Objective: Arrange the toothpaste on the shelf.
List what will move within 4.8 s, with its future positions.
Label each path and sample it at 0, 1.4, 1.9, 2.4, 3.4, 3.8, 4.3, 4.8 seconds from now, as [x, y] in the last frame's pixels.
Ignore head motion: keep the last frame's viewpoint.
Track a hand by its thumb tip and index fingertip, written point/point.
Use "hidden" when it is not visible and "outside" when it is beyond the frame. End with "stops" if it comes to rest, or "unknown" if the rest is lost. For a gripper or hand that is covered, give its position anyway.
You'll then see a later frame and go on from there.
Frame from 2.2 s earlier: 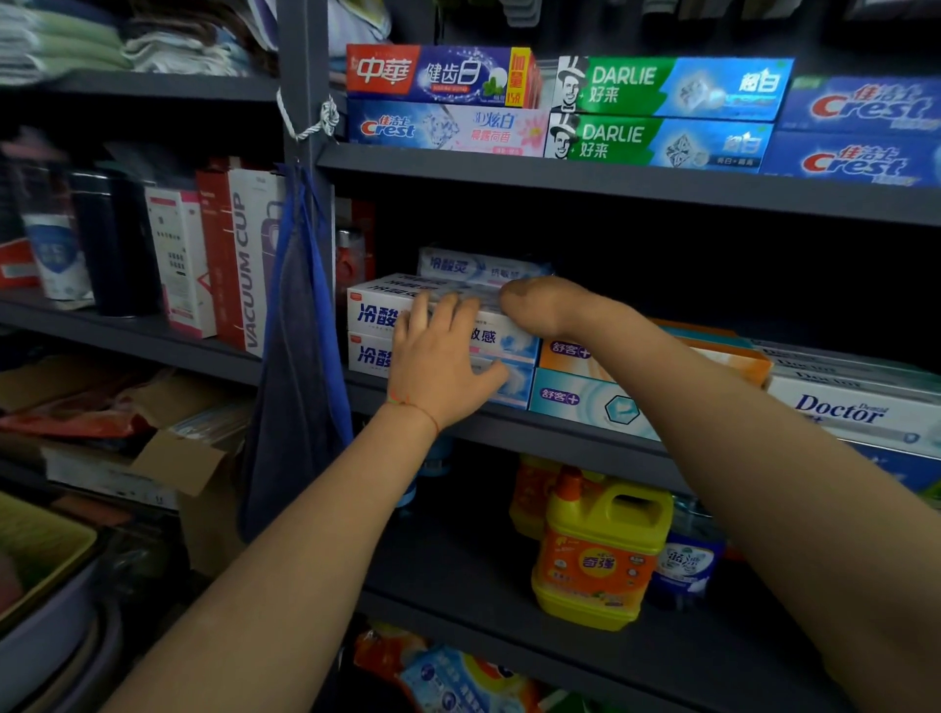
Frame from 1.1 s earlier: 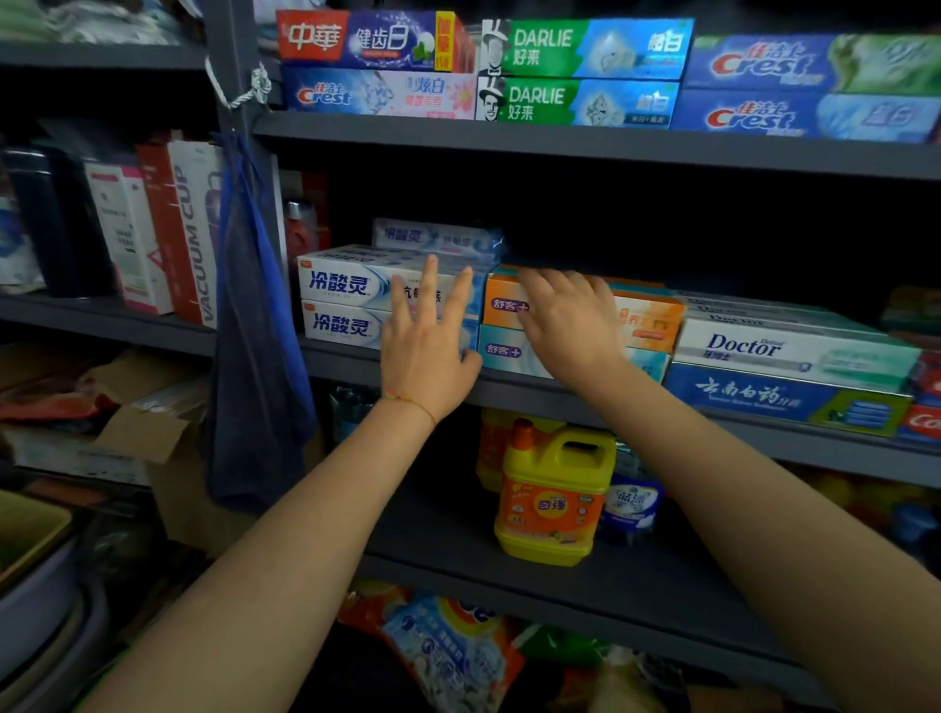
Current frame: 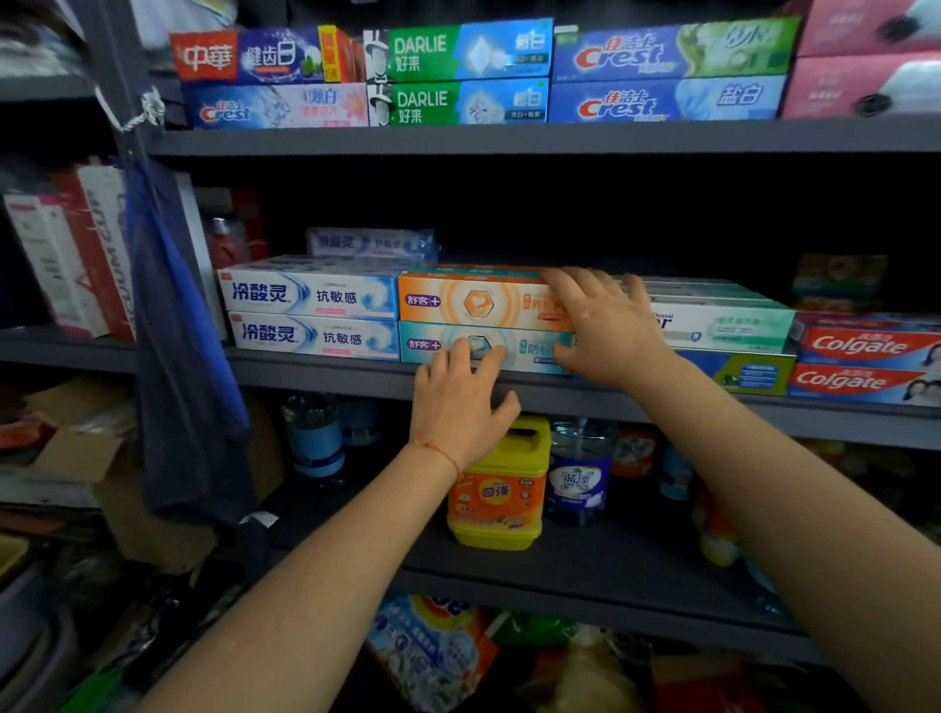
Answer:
left hand: [513, 386]/[497, 345] [495, 350]/[484, 285] [519, 342]/[516, 288] [544, 296]/[582, 322] [541, 328]/[580, 362] [547, 327]/[579, 362] [744, 339]/[779, 391] [783, 343]/[815, 391]
right hand: [553, 343]/[550, 264] [534, 303]/[542, 254] [611, 353]/[601, 294] [756, 352]/[719, 383] [784, 338]/[729, 379] [780, 344]/[727, 378] outside outside

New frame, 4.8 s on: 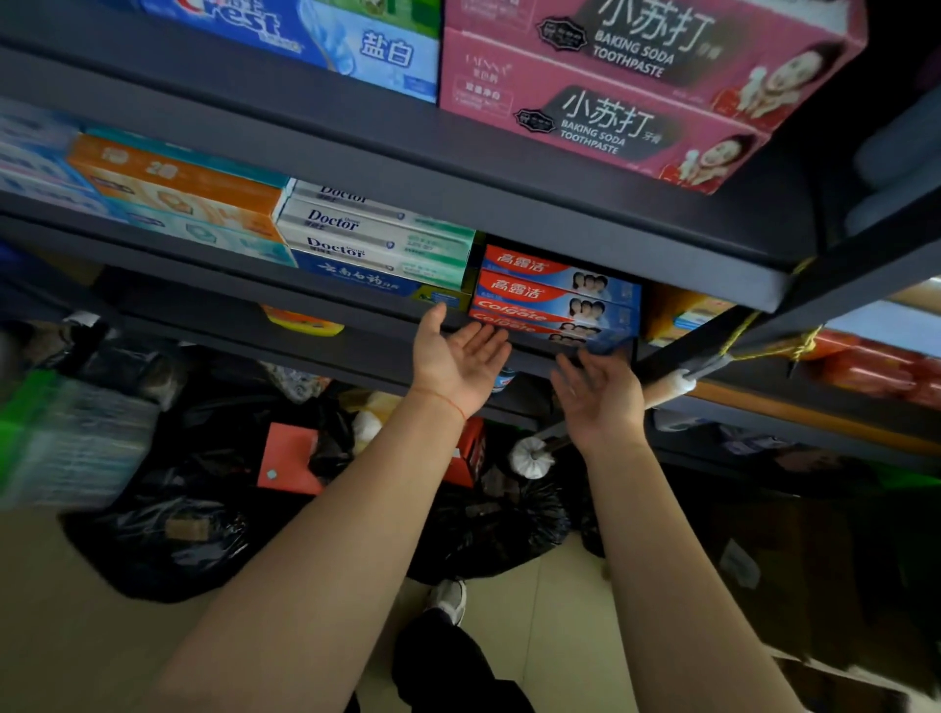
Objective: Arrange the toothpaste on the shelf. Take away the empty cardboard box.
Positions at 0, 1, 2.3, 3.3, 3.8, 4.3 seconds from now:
left hand: [451, 303]/[487, 326] [451, 292]/[488, 310] outside outside outside unknown
right hand: [586, 362]/[604, 341] [590, 358]/[618, 334] outside outside outside outside

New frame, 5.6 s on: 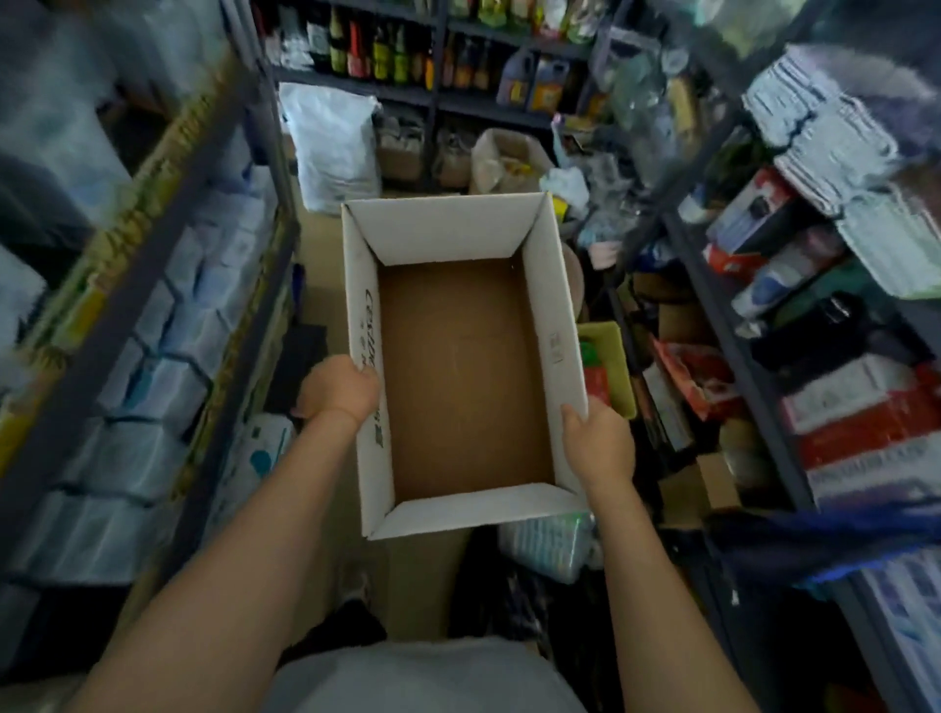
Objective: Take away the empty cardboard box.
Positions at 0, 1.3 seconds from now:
empty white and green cardboard box: [460, 368] [440, 112]
left hand: [368, 361]/[355, 378] [400, 151]/[401, 146]
right hand: [568, 404]/[571, 406] [481, 146]/[481, 155]

